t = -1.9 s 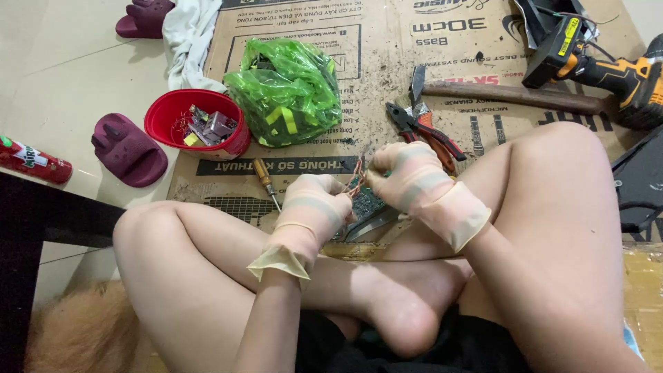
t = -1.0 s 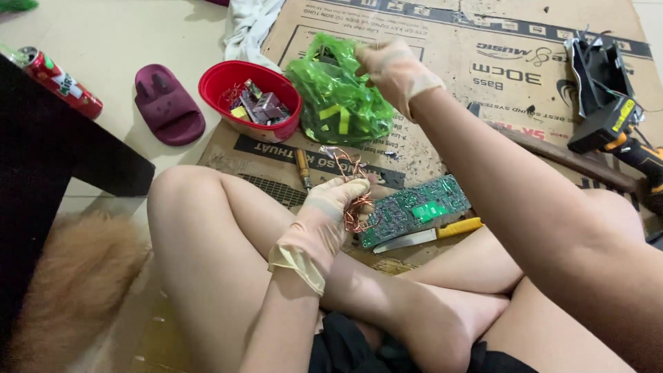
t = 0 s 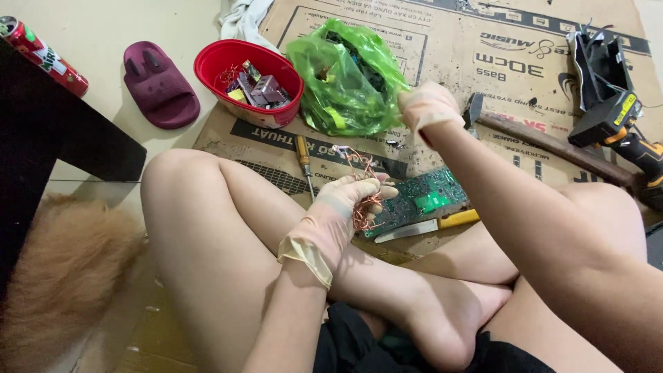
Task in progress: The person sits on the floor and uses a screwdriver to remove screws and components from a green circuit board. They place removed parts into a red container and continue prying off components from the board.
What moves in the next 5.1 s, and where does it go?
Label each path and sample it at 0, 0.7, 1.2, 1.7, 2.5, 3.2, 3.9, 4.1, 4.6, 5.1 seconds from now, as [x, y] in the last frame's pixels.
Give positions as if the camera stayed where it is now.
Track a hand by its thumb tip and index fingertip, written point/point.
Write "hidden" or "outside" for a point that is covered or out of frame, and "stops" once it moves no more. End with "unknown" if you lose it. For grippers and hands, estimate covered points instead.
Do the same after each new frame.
tangled copper wire bundle: [362, 189] [383, 193] [385, 199] [397, 207] [402, 215] [337, 147] [279, 93] stops
green plastic bag of scraps: [345, 80] [363, 98] stops
green circuit board: [416, 202] [416, 202] [416, 202] [416, 202] [416, 202] [416, 202] [416, 202] [416, 202] [416, 202] [435, 188]
left hand: [378, 183]/[381, 178] [395, 191]/[392, 170] [385, 197]/[379, 182] [397, 212]/[396, 203] [403, 224]/[405, 208] [363, 160]/[360, 150] [263, 87]/[262, 79] [292, 111]/[291, 103] [411, 206]/[386, 171] [417, 212]/[391, 169]
right hand: [403, 91]/[412, 119] [407, 172]/[409, 183] [406, 196]/[397, 186] [403, 204]/[403, 201] [402, 222]/[405, 219] [429, 182]/[429, 186] [412, 179]/[416, 191] [382, 120]/[394, 137] [477, 157]/[465, 157] [504, 156]/[497, 167]

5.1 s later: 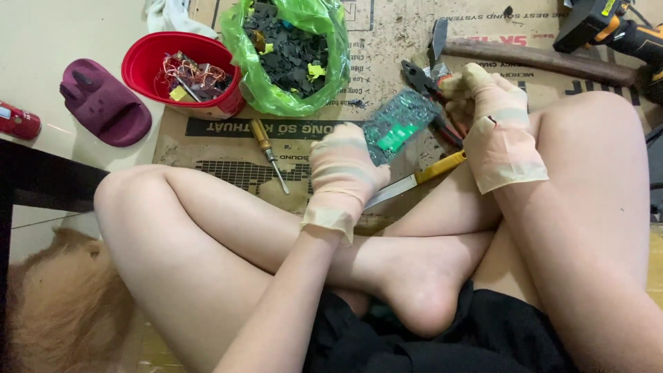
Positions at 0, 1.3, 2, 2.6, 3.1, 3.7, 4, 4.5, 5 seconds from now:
green circuit board: [392, 130] [262, 120] [344, 125] [352, 134] [345, 129] [344, 126] [344, 123] [344, 123] [342, 117]
wooden-handled screwdriver: [268, 152] [256, 130] [440, 100] [413, 147] [390, 151] [379, 142] [381, 121] [381, 122] [371, 103]
left hand: [385, 160]/[346, 120] [294, 122]/[283, 138] [376, 153]/[336, 151] [362, 133]/[321, 120] [338, 124]/[317, 136] [341, 124]/[320, 139] stops
right hand: [467, 69]/[463, 84] [284, 158]/[290, 154] [457, 94]/[449, 98] [402, 152]/[410, 119] [379, 158]/[373, 163] [372, 151]/[370, 158] [370, 138]/[365, 151] [367, 136]/[366, 150] [363, 117]/[365, 125]

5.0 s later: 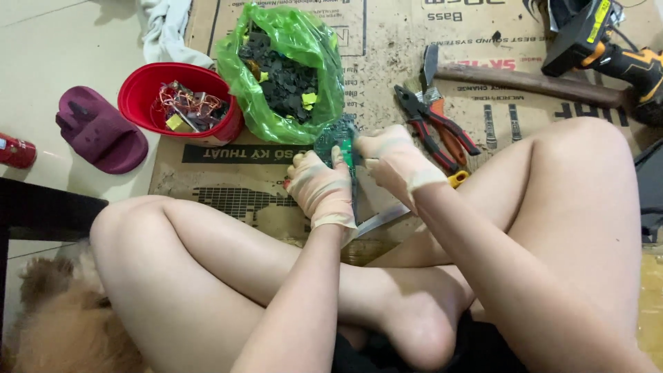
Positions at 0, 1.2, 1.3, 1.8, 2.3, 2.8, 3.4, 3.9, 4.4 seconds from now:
wooden-handled screwdriver: [370, 149] [379, 178] [380, 176] [374, 171] [374, 165] [356, 154] [374, 172] [365, 169] [361, 156]
left hand: [337, 149]/[319, 164] [348, 154]/[322, 164] stops
right hand: [361, 144]/[362, 151] [369, 173]/[368, 175] [370, 171]/[370, 173] [368, 164]/[370, 168] [366, 165]/[367, 166] [366, 168]/[362, 164] [372, 173]/[374, 171] [357, 167]/[362, 167] [354, 145]/[360, 151]

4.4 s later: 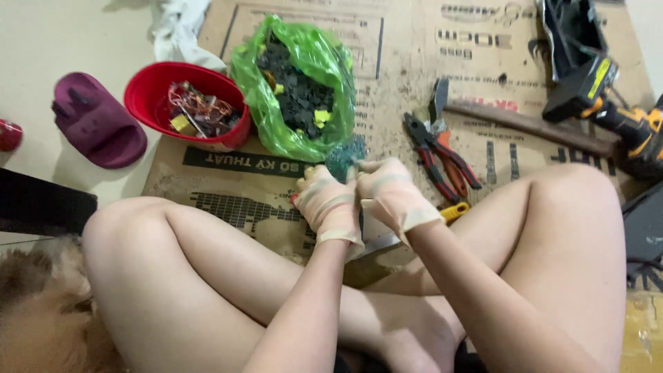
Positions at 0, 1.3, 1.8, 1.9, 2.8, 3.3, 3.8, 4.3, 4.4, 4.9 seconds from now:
green circuit board: [347, 168] [351, 171] [350, 170] [349, 170] [355, 169] [362, 168] [375, 180] [374, 167] [378, 163] [384, 166]
wooden-handled screwdriver: [364, 171] [387, 173] [376, 176] [376, 178] [414, 183] [413, 181] [426, 172] [424, 167] [426, 168] hidden
left hand: [353, 168]/[328, 178] [356, 169]/[325, 174] [356, 169]/[325, 173] [356, 169]/[325, 174] [357, 155]/[323, 163] [391, 184]/[350, 184] [393, 166]/[375, 180] [372, 154]/[380, 161] [371, 153]/[383, 160] [374, 160]/[383, 169]
right hand: [359, 160]/[363, 166] [382, 180]/[380, 186] [365, 175]/[369, 176] [364, 176]/[367, 178] [405, 186]/[411, 178] [405, 188]/[411, 175] [427, 176]/[430, 166] [430, 170]/[440, 155] [438, 166]/[432, 150] [392, 178]/[404, 164]

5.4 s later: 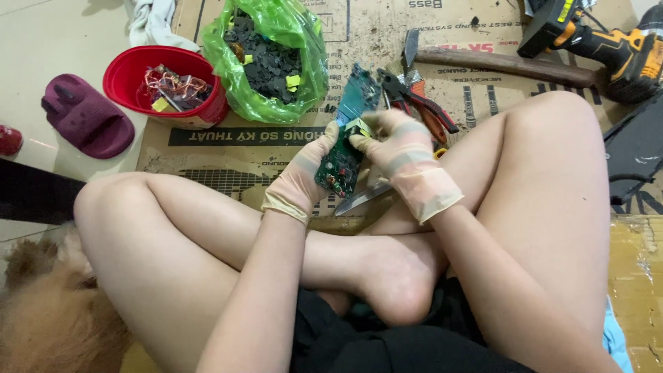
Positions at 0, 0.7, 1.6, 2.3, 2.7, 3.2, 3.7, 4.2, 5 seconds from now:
green circuit board: [350, 131] [331, 141] [339, 132] [341, 134] [345, 133] [344, 144] stops
wooden-handled screwdriver: hidden [387, 128] [379, 179] [374, 179] [347, 170] [388, 187] [374, 189] [368, 191] [372, 186]
left hand: [336, 116]/[350, 131] [291, 147]/[283, 156] [334, 180]/[321, 163] [333, 182]/[324, 169] [335, 181]/[335, 179] [342, 180]/[330, 183] [344, 180]/[331, 176] stops
right hand: [350, 139]/[365, 120] [395, 129]/[410, 128] [383, 190]/[378, 177] [387, 189]/[381, 184] [370, 178]/[375, 173] [389, 193]/[392, 186] [378, 208]/[381, 204] [378, 207]/[379, 212] [378, 189]/[393, 193]

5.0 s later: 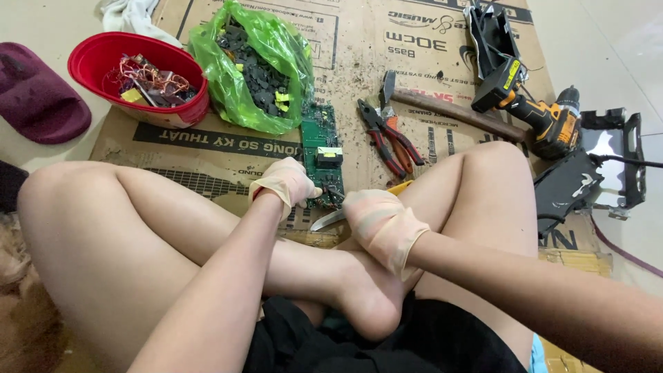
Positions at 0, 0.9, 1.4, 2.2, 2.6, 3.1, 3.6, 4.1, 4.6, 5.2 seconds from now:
wooden-handled screwdriver: [346, 199] [338, 189] [344, 187] [370, 173] [361, 196] [355, 199] [375, 187] [386, 182] [391, 172] [385, 175]
left hand: [312, 191]/[301, 189] [315, 192]/[302, 192] [320, 186]/[305, 184] [266, 95]/[247, 55] [300, 159]/[293, 166] [309, 158]/[304, 163] [316, 169]/[311, 172] [358, 170]/[351, 170] [355, 176]/[352, 175] [323, 138]/[318, 139]
right hand: [351, 201]/[363, 207] [349, 202]/[347, 201] [348, 207]/[346, 196] [371, 181]/[369, 170] [362, 203]/[358, 193] [349, 207]/[352, 203] [376, 187]/[374, 187] [390, 183]/[390, 178] [395, 175]/[389, 178] [387, 180]/[382, 180]

